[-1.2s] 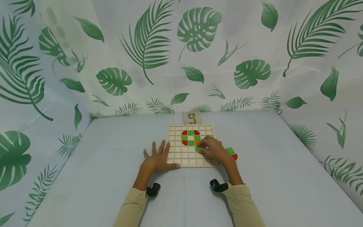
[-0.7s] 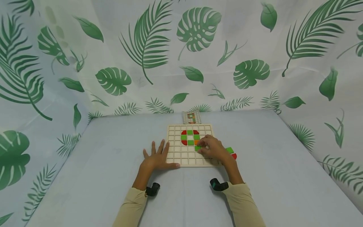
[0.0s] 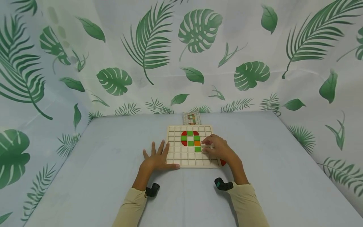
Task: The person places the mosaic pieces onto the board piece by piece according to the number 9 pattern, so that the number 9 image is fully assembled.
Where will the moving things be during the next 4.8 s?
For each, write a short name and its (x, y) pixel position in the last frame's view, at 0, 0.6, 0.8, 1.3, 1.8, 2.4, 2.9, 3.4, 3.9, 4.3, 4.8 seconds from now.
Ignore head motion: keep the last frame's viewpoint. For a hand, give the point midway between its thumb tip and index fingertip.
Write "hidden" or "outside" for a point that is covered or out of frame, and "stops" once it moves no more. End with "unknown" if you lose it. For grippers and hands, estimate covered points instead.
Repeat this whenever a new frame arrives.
green square tile: (230, 151) (230, 151) (230, 151) (230, 151) (229, 151) (229, 151) (229, 149) (229, 148) (228, 147) (225, 147) (219, 147)
right hand: (208, 147) (217, 148) (220, 148) (229, 148) (235, 150) (234, 150) (233, 149) (234, 148) (233, 147) (230, 147) (225, 148)

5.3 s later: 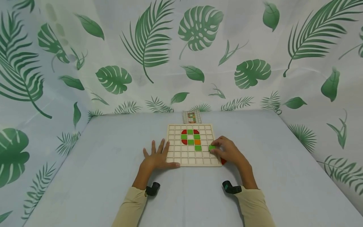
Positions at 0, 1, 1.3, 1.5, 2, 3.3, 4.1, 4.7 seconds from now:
green square tile: (212, 148) (202, 151) (200, 152) (200, 152) stops
right hand: (216, 148) (207, 152) stops

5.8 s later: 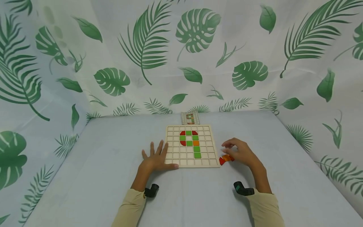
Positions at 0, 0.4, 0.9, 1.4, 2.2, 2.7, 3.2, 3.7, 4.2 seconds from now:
red quarter-circle tile: (232, 158) (232, 158) (232, 156) (233, 153) (234, 151) (228, 149) (218, 152) (210, 155) (203, 157)
right hand: (229, 148) (235, 153) (236, 157) (237, 156) (238, 152) (232, 151) (222, 153) (214, 156) (207, 159)

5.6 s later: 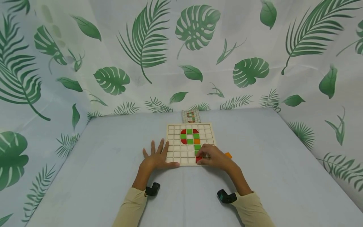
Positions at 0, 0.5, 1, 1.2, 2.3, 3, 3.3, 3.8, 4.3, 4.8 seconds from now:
orange square tile: (229, 155) (229, 155) (229, 155) (229, 155) (229, 155) (228, 156) (229, 154) (230, 153) (226, 151) (219, 150)
right hand: (203, 160) (203, 160) (206, 158) (210, 156) (228, 154) (234, 156) (234, 155) (234, 154) (231, 152) (224, 151)

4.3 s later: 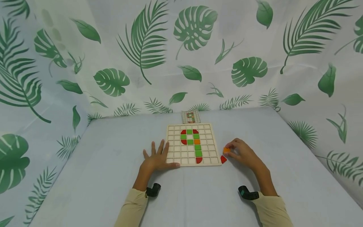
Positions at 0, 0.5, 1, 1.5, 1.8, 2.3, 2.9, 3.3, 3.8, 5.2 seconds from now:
orange square tile: (226, 151) (219, 150) (209, 149) (201, 154) (197, 156) (193, 159) stops
right hand: (231, 152) (224, 150) (213, 150) (205, 155) (201, 157) (198, 160) stops

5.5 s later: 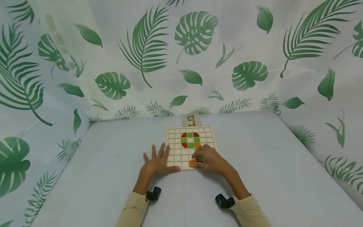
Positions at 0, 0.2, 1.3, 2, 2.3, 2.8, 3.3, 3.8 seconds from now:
right hand: (198, 162) (201, 161) (224, 158) (229, 161) (230, 158) stops

